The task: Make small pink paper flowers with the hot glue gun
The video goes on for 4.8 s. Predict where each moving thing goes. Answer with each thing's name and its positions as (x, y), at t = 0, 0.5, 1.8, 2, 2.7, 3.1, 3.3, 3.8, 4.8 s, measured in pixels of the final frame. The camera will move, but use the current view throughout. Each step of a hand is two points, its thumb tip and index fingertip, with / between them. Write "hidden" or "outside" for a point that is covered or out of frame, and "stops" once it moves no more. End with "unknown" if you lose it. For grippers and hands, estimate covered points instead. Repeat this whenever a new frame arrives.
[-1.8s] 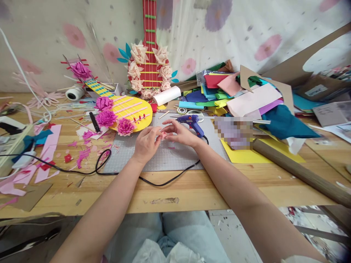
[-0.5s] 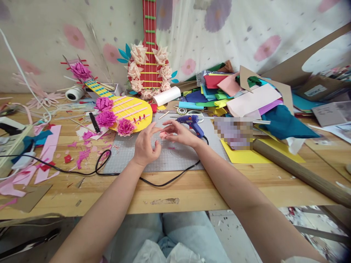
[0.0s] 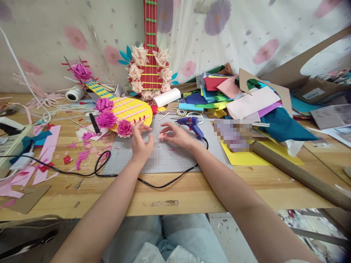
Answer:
left hand: (151, 135)/(145, 123) (155, 132)/(152, 129) (161, 137)/(158, 129) (162, 138)/(159, 130) (160, 140)/(162, 134) (160, 140)/(161, 133) (159, 140)/(160, 133) (168, 140)/(167, 132) (168, 139)/(163, 131)
right hand: (163, 139)/(160, 127) (176, 134)/(171, 125) (174, 139)/(175, 129) (176, 140)/(175, 129) (177, 141)/(174, 129) (179, 141)/(175, 133) (179, 139)/(176, 132) (173, 139)/(173, 132) (170, 139)/(170, 131)

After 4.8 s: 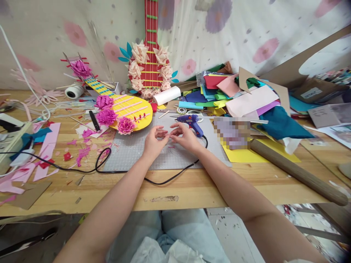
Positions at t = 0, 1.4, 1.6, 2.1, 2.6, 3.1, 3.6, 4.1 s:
blue hot glue gun: (191, 121) (182, 130) (182, 129) (182, 129) (182, 129) (193, 120) stops
pink paper petal: (168, 134) (158, 133) (158, 133) (159, 132) (159, 133) (160, 132) (155, 130) (154, 130)
left hand: (168, 136)/(163, 128) (159, 132)/(150, 128) (159, 132)/(149, 128) (159, 132)/(150, 128) (160, 133)/(151, 129) (163, 132)/(154, 128) (157, 130)/(149, 127) (156, 129)/(149, 126)
right hand: (170, 136)/(170, 129) (176, 137)/(176, 135) (176, 137)/(176, 134) (177, 137)/(176, 136) (176, 136)/(176, 133) (186, 124)/(191, 126) (194, 132)/(203, 127) (160, 133)/(164, 125)

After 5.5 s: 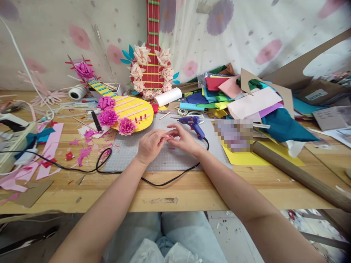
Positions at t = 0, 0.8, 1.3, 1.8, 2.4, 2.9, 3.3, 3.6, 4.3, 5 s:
pink paper petal: (175, 141) (175, 141) (175, 141) (175, 141) (175, 141) (175, 141) (175, 141) (175, 141) (176, 139) (169, 137)
left hand: (165, 137)/(167, 134) (163, 141)/(163, 132) (165, 137)/(159, 130) (165, 137)/(162, 131) (163, 138)/(160, 129) (160, 140)/(157, 126) (159, 142)/(160, 125) (163, 138)/(158, 124) (163, 139)/(160, 125) (169, 138)/(166, 130)
right hand: (168, 140)/(167, 129) (168, 139)/(167, 128) (167, 139)/(165, 128) (168, 139)/(165, 129) (166, 139)/(164, 129) (164, 139)/(161, 127) (179, 135)/(176, 123) (178, 140)/(175, 130) (176, 140)/(175, 128) (170, 137)/(170, 127)

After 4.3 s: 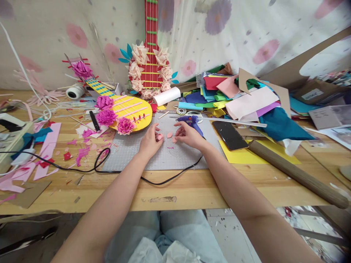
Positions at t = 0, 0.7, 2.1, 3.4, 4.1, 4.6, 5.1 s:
blue hot glue gun: (192, 121) (192, 121) (192, 121) (191, 122) (189, 119) (181, 129) (181, 129)
small pink paper flower: (159, 137) (169, 139) stops
pink paper petal: (174, 139) (167, 136) (168, 135) (153, 132) (157, 134) stops
left hand: (162, 139)/(159, 125) (167, 138)/(164, 129) (163, 136)/(159, 128) (155, 130)/(150, 125) (159, 133)/(150, 129) stops
right hand: (175, 139)/(173, 128) (169, 137)/(168, 126) (167, 136)/(170, 124) (195, 131)/(201, 129) (183, 123)/(183, 128) (175, 135)/(180, 137) (175, 136)/(175, 134)

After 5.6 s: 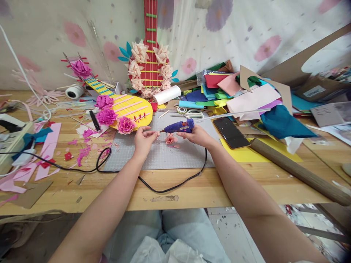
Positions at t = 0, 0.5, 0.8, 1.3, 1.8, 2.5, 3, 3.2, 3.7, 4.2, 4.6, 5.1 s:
blue hot glue gun: (182, 126) (187, 122) (190, 120) stops
small pink paper flower: (170, 139) (170, 139) (170, 139) (170, 139) (169, 141) (169, 142) (161, 144) (161, 144) (161, 145) (161, 145) (163, 138) (168, 129)
pink paper petal: (158, 133) (158, 132) (156, 130) (153, 130) (153, 130) (152, 129) (150, 129) (151, 128) (151, 129) (152, 129) (152, 129) (150, 128)
left hand: (159, 132)/(150, 128) (159, 131)/(149, 128) (156, 129)/(147, 127) (154, 129)/(146, 126) (154, 129)/(146, 127) (153, 128)/(145, 126) (151, 127)/(143, 126) (152, 127)/(144, 126) (152, 127)/(145, 126) (153, 128)/(145, 126) (153, 127)/(145, 126) (150, 127)/(143, 125)
right hand: (176, 133)/(178, 133) (180, 127)/(183, 130) (184, 123)/(189, 126) (187, 143)/(188, 137) (168, 138)/(171, 139) (169, 146)/(164, 134) (161, 134)/(158, 127) (164, 131)/(160, 126) (160, 143)/(156, 134) (162, 139)/(160, 136) (162, 136)/(161, 131) (166, 127)/(170, 121)

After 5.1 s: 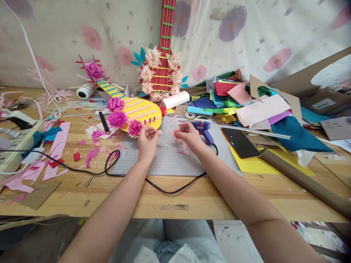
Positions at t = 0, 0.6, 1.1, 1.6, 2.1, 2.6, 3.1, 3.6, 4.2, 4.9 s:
small pink paper flower: (177, 134) (170, 142) (170, 140) (170, 140) (171, 140) (171, 139) (170, 139) (171, 139) (170, 139) (166, 137)
pink paper petal: (160, 132) (160, 132) (163, 133) (167, 137) (169, 138) (170, 138) hidden hidden hidden hidden
left hand: (161, 131)/(153, 129) (160, 132)/(150, 127) (163, 134)/(154, 128) (166, 137)/(162, 131) (168, 138)/(167, 132) (168, 139)/(168, 134) (164, 143)/(163, 132) (168, 139)/(161, 132) (169, 141)/(162, 130) (168, 138)/(161, 129)
right hand: (176, 132)/(179, 126) (172, 143)/(169, 134) (171, 142)/(170, 132) (169, 143)/(170, 132) (170, 143)/(171, 132) (170, 142)/(172, 131) (171, 142)/(172, 130) (170, 141)/(170, 131) (171, 142)/(169, 131) (179, 139)/(181, 120)

